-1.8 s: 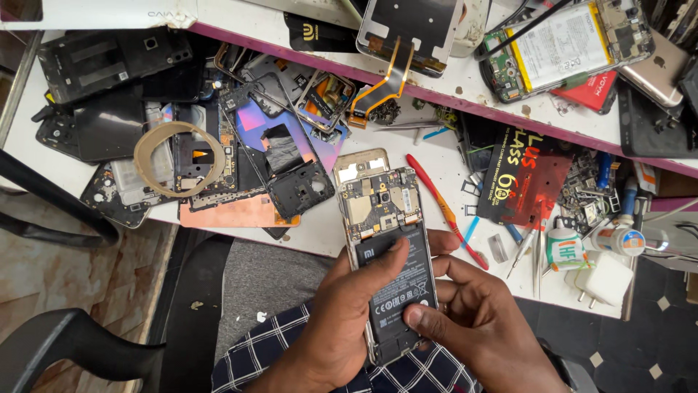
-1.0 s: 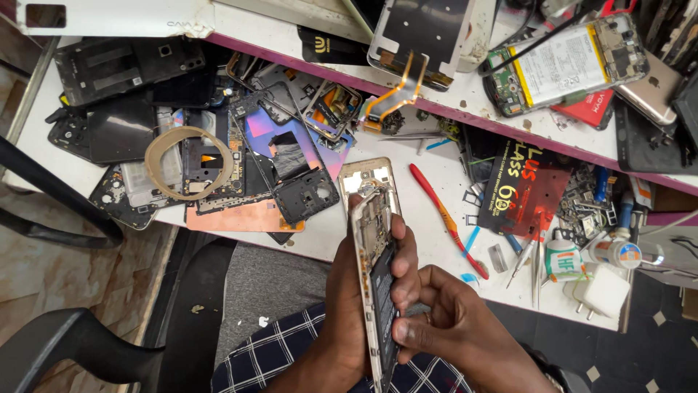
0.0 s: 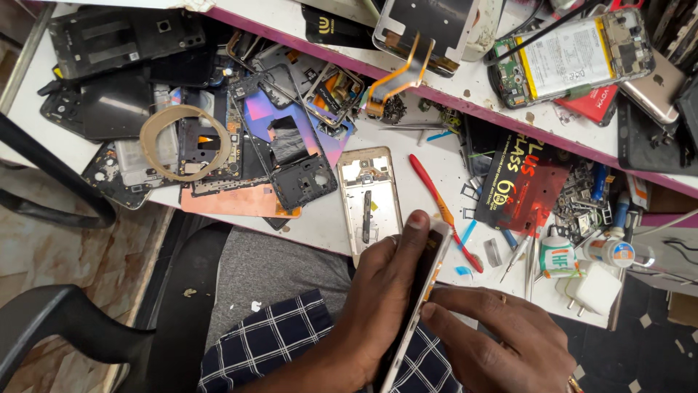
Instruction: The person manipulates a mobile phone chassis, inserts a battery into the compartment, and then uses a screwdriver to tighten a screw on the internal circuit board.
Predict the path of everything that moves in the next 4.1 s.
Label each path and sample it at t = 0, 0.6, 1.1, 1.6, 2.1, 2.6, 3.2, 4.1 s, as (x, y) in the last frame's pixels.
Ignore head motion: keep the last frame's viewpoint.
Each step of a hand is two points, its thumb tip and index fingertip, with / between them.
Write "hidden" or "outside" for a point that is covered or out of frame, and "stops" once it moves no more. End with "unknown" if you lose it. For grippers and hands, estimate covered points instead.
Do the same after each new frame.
opened Mi phone with black battery: (418, 306) (382, 332) (369, 326) (365, 323) (364, 322) (364, 322) (363, 323) (363, 310)
left hand: (417, 218)/(437, 271) (435, 268)/(390, 317) (416, 268)/(376, 311) (407, 268)/(367, 306) (406, 268)/(365, 308) (406, 267)/(369, 309) (407, 269)/(366, 316) (402, 248)/(375, 300)
right hand: (435, 317)/(434, 304) (424, 364)/(409, 334) (397, 343)/(390, 329) (395, 339)/(387, 322) (396, 329)/(384, 320) (396, 328)/(385, 321) (395, 327)/(386, 321) (396, 314)/(393, 311)

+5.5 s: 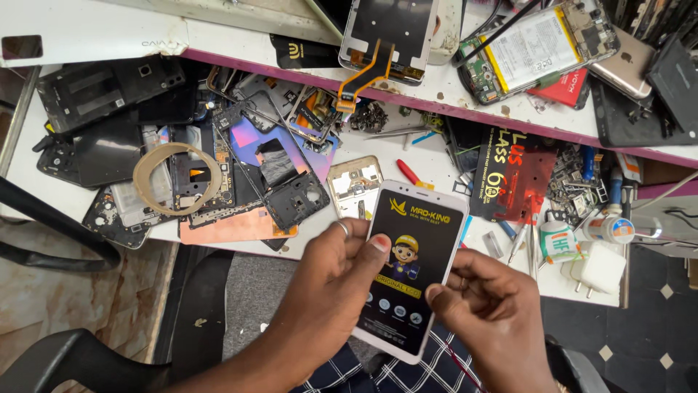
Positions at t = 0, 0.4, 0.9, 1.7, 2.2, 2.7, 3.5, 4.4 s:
opened Mi phone with black battery: (409, 271) (370, 295) (390, 318) (389, 297) (369, 277) (328, 227) (301, 204) (305, 205)
left hand: (384, 238)/(392, 246) (375, 246)/(411, 267) (407, 279)/(444, 311) (399, 306)/(445, 293) (381, 267)/(418, 256) (342, 217)/(369, 201) (316, 194)/(339, 179) (323, 199)/(345, 185)
right hand: (434, 294)/(429, 267) (417, 317)/(410, 290) (404, 324)/(403, 273) (407, 288)/(412, 255) (375, 335)/(384, 311) (430, 271)/(431, 264) (365, 225)/(381, 234) (372, 222)/(386, 231)

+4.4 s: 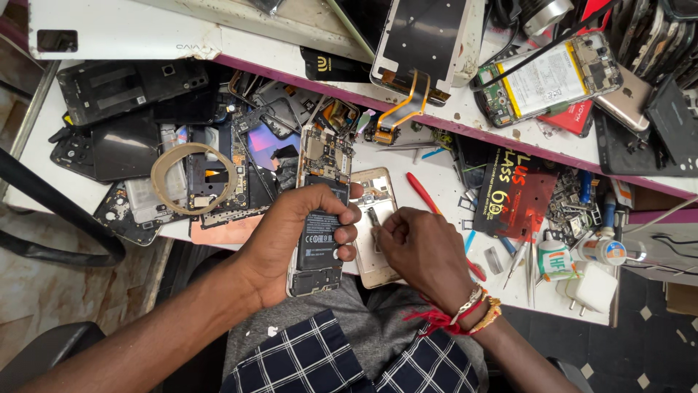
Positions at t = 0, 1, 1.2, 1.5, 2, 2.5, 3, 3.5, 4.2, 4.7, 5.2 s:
opened Mi phone with black battery: (321, 213) (322, 208) (331, 215) (338, 221) (343, 238) (367, 274) (382, 288) (387, 290) (386, 298) (396, 302) (418, 344)
small black plastic bracket strip: (374, 222) (365, 233) (377, 227) (398, 216) (443, 192) (446, 224) (440, 222) (443, 225) (438, 233) (444, 255) hidden
left hand: (340, 208)/(360, 196) (342, 208)/(368, 195) (343, 218)/(382, 206) (346, 229)/(392, 216) (343, 249)/(403, 233) (364, 295)/(425, 281) (380, 323)/(437, 307) (382, 333)/(442, 317) (383, 343)/(439, 326) (392, 349)/(426, 327) (422, 372)/(442, 322)
right hand: (379, 232)/(391, 241) (390, 239)/(376, 220) (394, 235)/(377, 203) (399, 222)/(397, 213) (458, 228)/(436, 197) (469, 255)/(462, 224) (472, 250)/(462, 230) (479, 250)/(466, 232) (457, 272)/(454, 233) (449, 279)/(464, 258) (474, 356)/(460, 322)

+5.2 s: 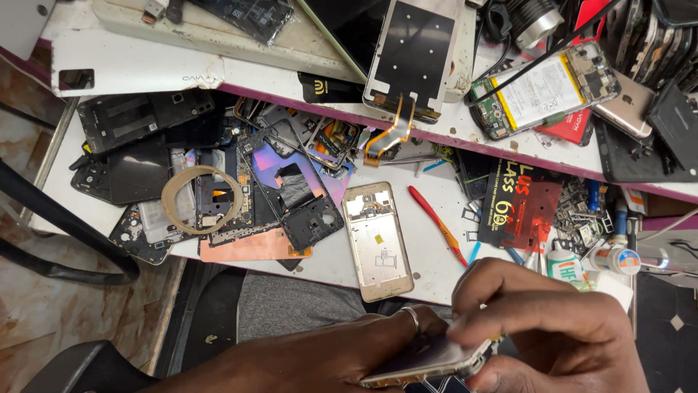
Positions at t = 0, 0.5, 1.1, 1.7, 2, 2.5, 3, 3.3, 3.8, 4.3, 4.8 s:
opened Mi phone with black battery: (420, 364) (427, 390) (462, 391) (452, 379) (423, 359) (412, 344) (400, 336) (395, 325) (366, 284) (349, 266) (343, 262)
small black plastic bracket strip: hidden hidden hidden hidden (459, 341) (440, 304) (428, 267) (423, 258) (394, 205) (367, 185) (361, 179)
left hand: outside/(447, 340) outside/(465, 367) outside/(465, 375) outside/(465, 369) outside/(463, 363) (410, 392)/(463, 365) (387, 378)/(456, 353) (393, 360)/(452, 339) (375, 288)/(419, 278) (360, 261)/(399, 250) (352, 257)/(392, 244)
right hand: (475, 378)/(461, 342) outside/(461, 383) outside/(476, 375) outside/(474, 361) (505, 346)/(466, 329) (476, 311)/(446, 297) (482, 297)/(439, 267) (470, 276)/(441, 260) (503, 193)/(495, 188) (565, 247)/(571, 252) (602, 232)/(598, 240)

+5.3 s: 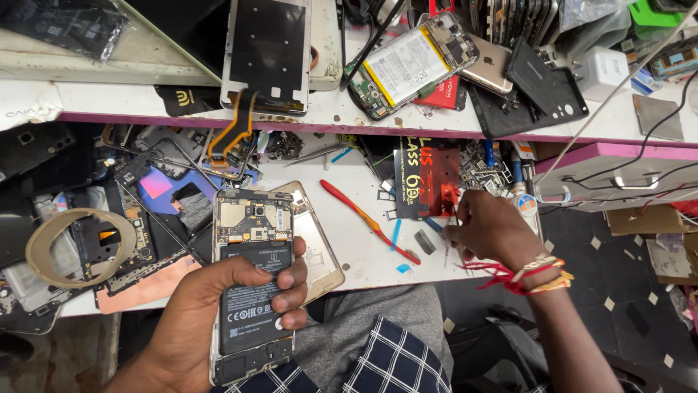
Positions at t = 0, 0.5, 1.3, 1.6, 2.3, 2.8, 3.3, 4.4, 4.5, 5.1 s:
opened Mi phone with black battery: (254, 286) (254, 286) (235, 271) (214, 255) (201, 245) (211, 243) (212, 243) (292, 315) (297, 319) (215, 251)
small black plastic bracket strip: (254, 195) (257, 196) (237, 182) (209, 168) (190, 162) (193, 167) (191, 168) (317, 232) (321, 235) (202, 175)
silver screwdriver with red cap: (449, 235) (493, 218) (573, 202) (413, 212) (368, 232) (308, 237) (298, 238) (360, 205) (357, 210) (360, 199)
left hand: (262, 276)/(304, 253) (263, 278)/(306, 253) (245, 267)/(289, 242) (223, 248)/(267, 225) (210, 237)/(253, 216) (222, 232)/(249, 212) (223, 232)/(246, 214) (310, 322)/(342, 300) (315, 326)/(346, 305) (231, 237)/(249, 225)
right hand: (447, 233)/(465, 223) (494, 216)/(488, 212) (588, 230)/(558, 194) (411, 226)/(414, 207) (362, 241)/(372, 225) (306, 247)/(319, 229) (299, 245)/(311, 228) (391, 203)/(397, 184) (384, 209)/(391, 190) (368, 199)/(382, 181)

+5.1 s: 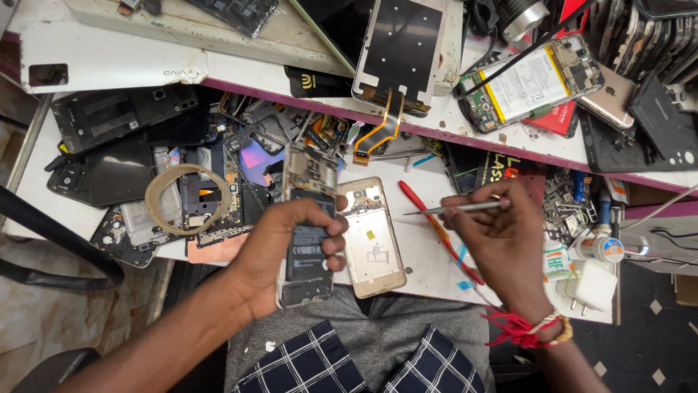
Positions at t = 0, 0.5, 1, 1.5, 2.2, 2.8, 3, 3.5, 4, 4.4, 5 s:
opened Mi phone with black battery: (308, 226) (307, 227) (311, 225) (330, 255) (367, 302) (370, 307) (369, 307) (369, 306) (374, 313) stops
small black plastic bracket strip: (312, 154) (311, 153) (317, 151) (350, 187) (407, 233) (410, 236) (409, 235) (408, 234) (417, 242) stops
silver screwdriver with red cap: (458, 209) (438, 209) (427, 215) (462, 212) (461, 222) (469, 222) (469, 224) (471, 223) (502, 223) stops
left hand: (327, 217)/(340, 209) (325, 220)/(339, 210) (331, 223)/(344, 211) (353, 254)/(370, 242) (386, 314)/(416, 301) (389, 318)/(418, 305) (389, 318)/(418, 306) (388, 316)/(418, 303) (387, 324)/(423, 314) stops
right hand: (454, 209)/(473, 196) (430, 210)/(448, 203) (420, 219)/(437, 210) (464, 214)/(483, 201) (472, 224)/(478, 207) (476, 224)/(490, 204) (469, 226)/(490, 208) (471, 225)/(493, 207) (518, 212)/(521, 186) (495, 223)/(536, 199) (497, 219)/(523, 191)

